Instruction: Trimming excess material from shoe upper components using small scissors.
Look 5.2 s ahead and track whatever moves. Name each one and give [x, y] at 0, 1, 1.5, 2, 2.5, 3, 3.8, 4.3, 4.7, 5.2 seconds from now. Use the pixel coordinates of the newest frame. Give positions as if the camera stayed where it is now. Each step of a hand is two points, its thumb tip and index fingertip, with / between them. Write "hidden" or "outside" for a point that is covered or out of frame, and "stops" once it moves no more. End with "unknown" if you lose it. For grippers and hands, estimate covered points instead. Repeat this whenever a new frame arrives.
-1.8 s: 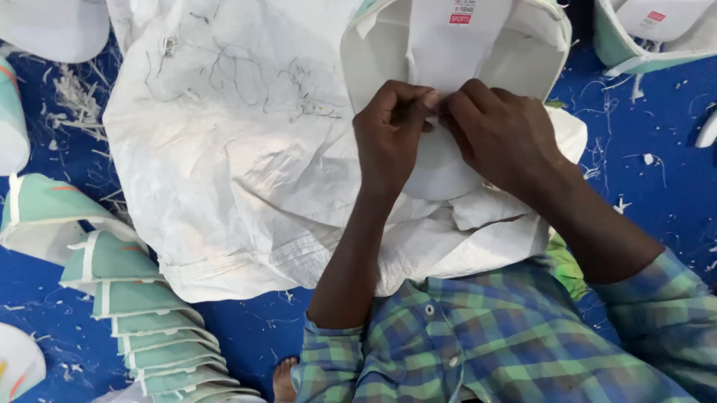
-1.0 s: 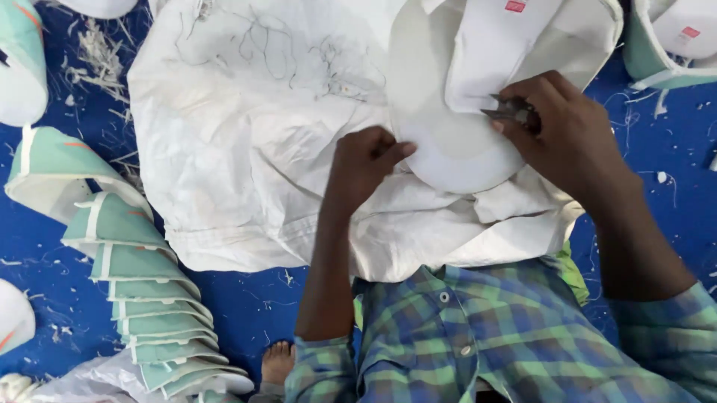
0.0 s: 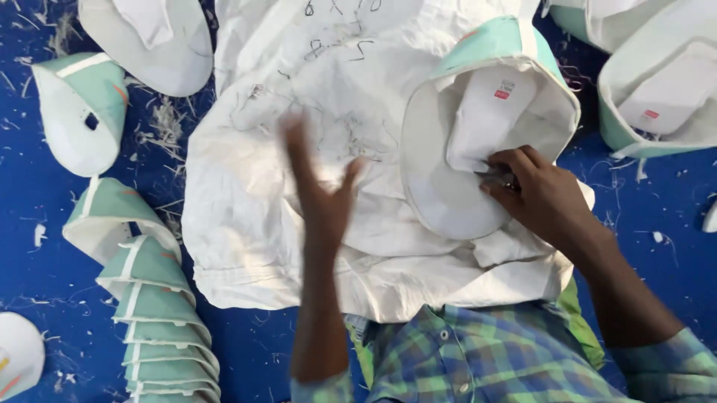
mint and white shoe upper: [491, 123] [400, 108] [238, 156] [284, 141] [296, 97] [300, 112] [344, 129] [333, 125] [341, 139] [353, 130]
small thread scissors: [499, 176] hidden hidden hidden [394, 143] [407, 115] [406, 139] [397, 171] [403, 135] [365, 145]
left hand: [364, 161]/[301, 120] [316, 99]/[300, 38] [205, 168]/[160, 141] [240, 166]/[216, 133] [350, 151]/[334, 134] [330, 140]/[324, 142] [256, 187]/[234, 165] [308, 166]/[293, 159] [331, 171]/[327, 161] [345, 164]/[346, 156]
right hand: [486, 187]/[497, 165] [530, 35]/[518, 24] [431, 103]/[436, 102] [397, 97]/[402, 91] [352, 144]/[360, 136] [370, 124]/[366, 90] [359, 152]/[360, 84] [364, 181]/[371, 118] [401, 155]/[369, 90] [377, 152]/[352, 131]

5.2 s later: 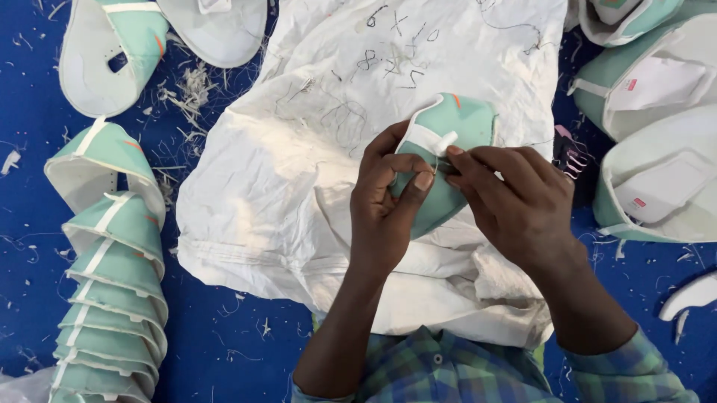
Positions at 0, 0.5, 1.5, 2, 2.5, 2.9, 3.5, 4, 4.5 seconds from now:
mint and white shoe upper: [446, 151] [446, 150] [450, 171] [480, 118] [431, 134] [416, 133] [401, 155] [400, 144] [402, 148]
small thread scissors: [450, 167] [450, 166] [510, 160] [516, 159] [522, 158] [526, 157] [512, 178] [497, 202] [496, 207]
left hand: [426, 177]/[429, 170] [431, 179]/[432, 171] [372, 167]/[381, 162] [347, 173]/[313, 139] [371, 182]/[282, 128] [391, 202]/[359, 166] [406, 228]/[392, 193] [417, 232]/[416, 211] [420, 233]/[419, 213]
right hand: [452, 177]/[451, 150] [455, 175]/[452, 151] [492, 168]/[480, 147] [536, 144]/[527, 117] [544, 154]/[523, 146] [512, 162]/[501, 151] [520, 168]/[523, 144] [474, 207]/[476, 190] [472, 211]/[478, 197]

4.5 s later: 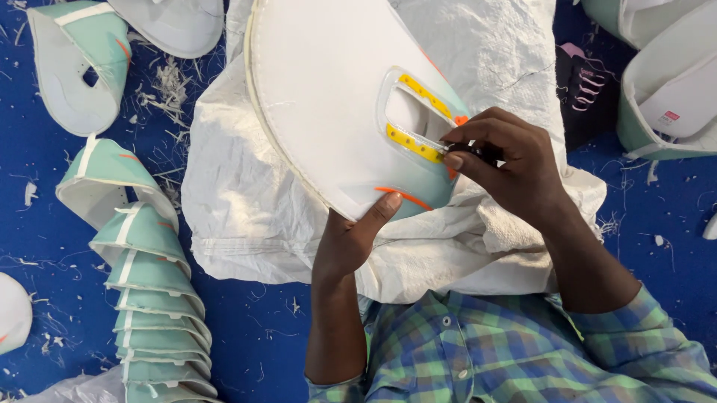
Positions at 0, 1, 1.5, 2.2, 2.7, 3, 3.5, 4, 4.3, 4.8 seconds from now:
mint and white shoe upper: [353, 106] [425, 192] [434, 204] [434, 156] hidden hidden hidden hidden hidden hidden
small thread scissors: [473, 149] [519, 69] [506, 118] [582, 123] [608, 125] [619, 126] [599, 120] [571, 111] [545, 103] [510, 79]
bunch of linked shoe uppers: [663, 67] [663, 67] [663, 67] [663, 67] [712, 89] [672, 95] [686, 97] [560, 77] [508, 44] [539, 43]
left hand: [392, 198]/[391, 173] [377, 219]/[373, 203] [403, 223]/[405, 213] [330, 179]/[324, 141] [333, 154]/[333, 119] [344, 164]/[342, 125] [398, 176]/[362, 107] [387, 197]/[358, 180] [315, 73]/[289, 43] [338, 3]/[334, 6]
right hand: [446, 160]/[450, 142] [467, 84]/[462, 64] [464, 141]/[468, 72] [519, 107]/[557, 65] [585, 150]/[606, 132] [597, 139]/[615, 127] [692, 163]/[691, 154] [463, 175]/[452, 148] [500, 98]/[510, 70] [498, 85]/[513, 48]

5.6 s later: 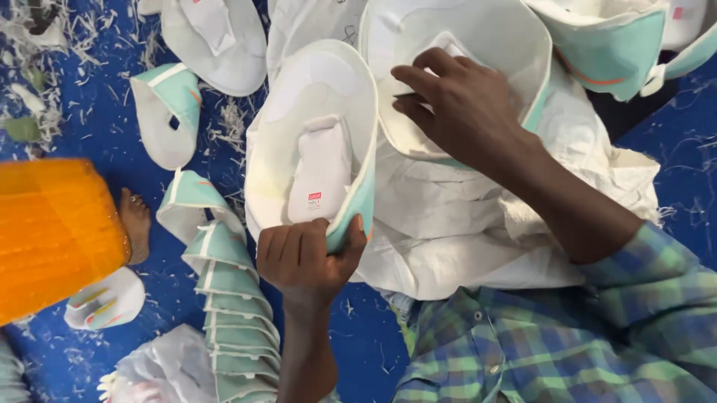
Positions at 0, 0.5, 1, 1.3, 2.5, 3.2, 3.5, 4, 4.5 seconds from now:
mint and white shoe upper: [314, 146] [314, 143] [293, 157] [286, 162] [474, 141] [494, 113] [476, 117] [469, 128] [474, 119]
bunch of linked shoe uppers: [532, 62] [532, 62] [532, 62] [532, 62] outside [601, 58] stops
left hand: [357, 214]/[324, 232] [351, 225]/[318, 240] [335, 240]/[302, 254] [316, 251]/[286, 260] [316, 194]/[261, 206] [382, 105]/[355, 101] [395, 111]/[381, 110] [393, 121]/[388, 123] [501, 136]/[507, 120]
right hand: [395, 104]/[395, 74] [389, 79]/[391, 71] [369, 135]/[368, 131] [354, 143]/[350, 117] [711, 98]/outside [568, 96]/[589, 50] [524, 120]/[552, 67] [516, 131]/[542, 80] [525, 136]/[546, 90]

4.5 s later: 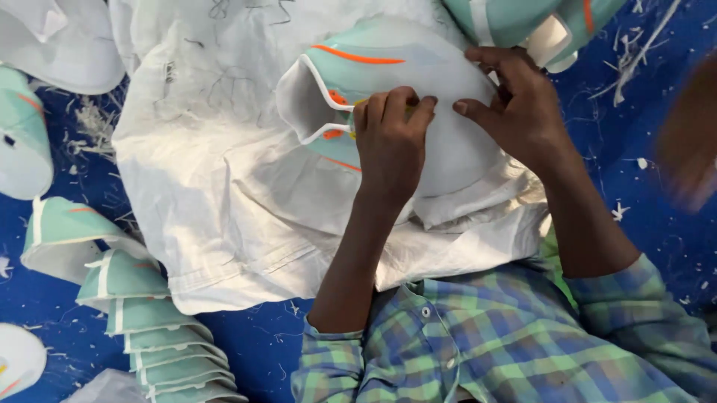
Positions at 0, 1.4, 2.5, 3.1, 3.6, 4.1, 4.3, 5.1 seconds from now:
small thread scissors: hidden hidden [422, 134] [422, 127] [440, 121] [394, 157] [388, 159] [486, 147]
mint and white shoe upper: [398, 101] [388, 95] [392, 99] [393, 98] [379, 96] [392, 122] [392, 122] [338, 107]
left hand: [429, 117]/[432, 99] [419, 101]/[415, 101] [426, 152]/[416, 150] [396, 164]/[395, 161] [344, 132]/[319, 103] [349, 154]/[336, 132] [349, 154]/[335, 129] [271, 178]/[269, 175]
right hand: [455, 109]/[470, 54] [430, 120]/[438, 106] [422, 148]/[423, 128] [427, 137]/[431, 127] [424, 141]/[427, 109] [386, 169]/[379, 146] [378, 169]/[372, 150] [483, 88]/[482, 41]

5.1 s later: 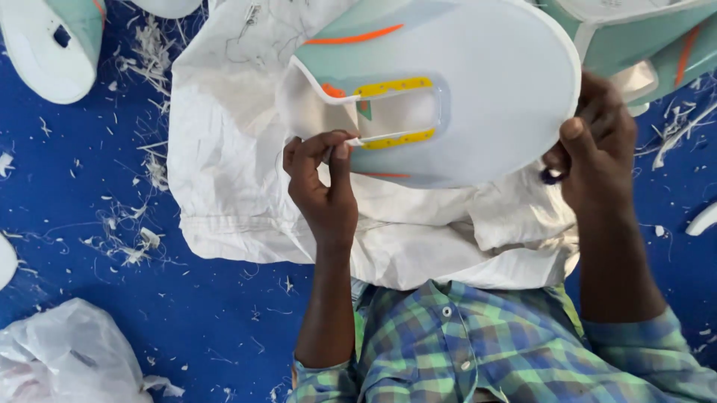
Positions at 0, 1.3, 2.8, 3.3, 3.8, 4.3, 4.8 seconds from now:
small thread scissors: [551, 174] hidden hidden hidden [482, 146] [497, 135] [471, 147]
mint and white shoe upper: [431, 95] [380, 78] [366, 123] [388, 135] [387, 141] [390, 135] [394, 129]
left hand: [340, 143]/[341, 140] [384, 162]/[358, 155] [381, 185]/[342, 137] [389, 199]/[359, 144] [373, 206]/[358, 142] [387, 199]/[357, 140] [416, 150]/[409, 139]
right hand: [572, 118]/[577, 79] [473, 75]/[483, 97] [480, 110]/[452, 93] [429, 154]/[430, 137] [475, 116]/[448, 86] [441, 143]/[456, 129] [420, 147]/[435, 139]

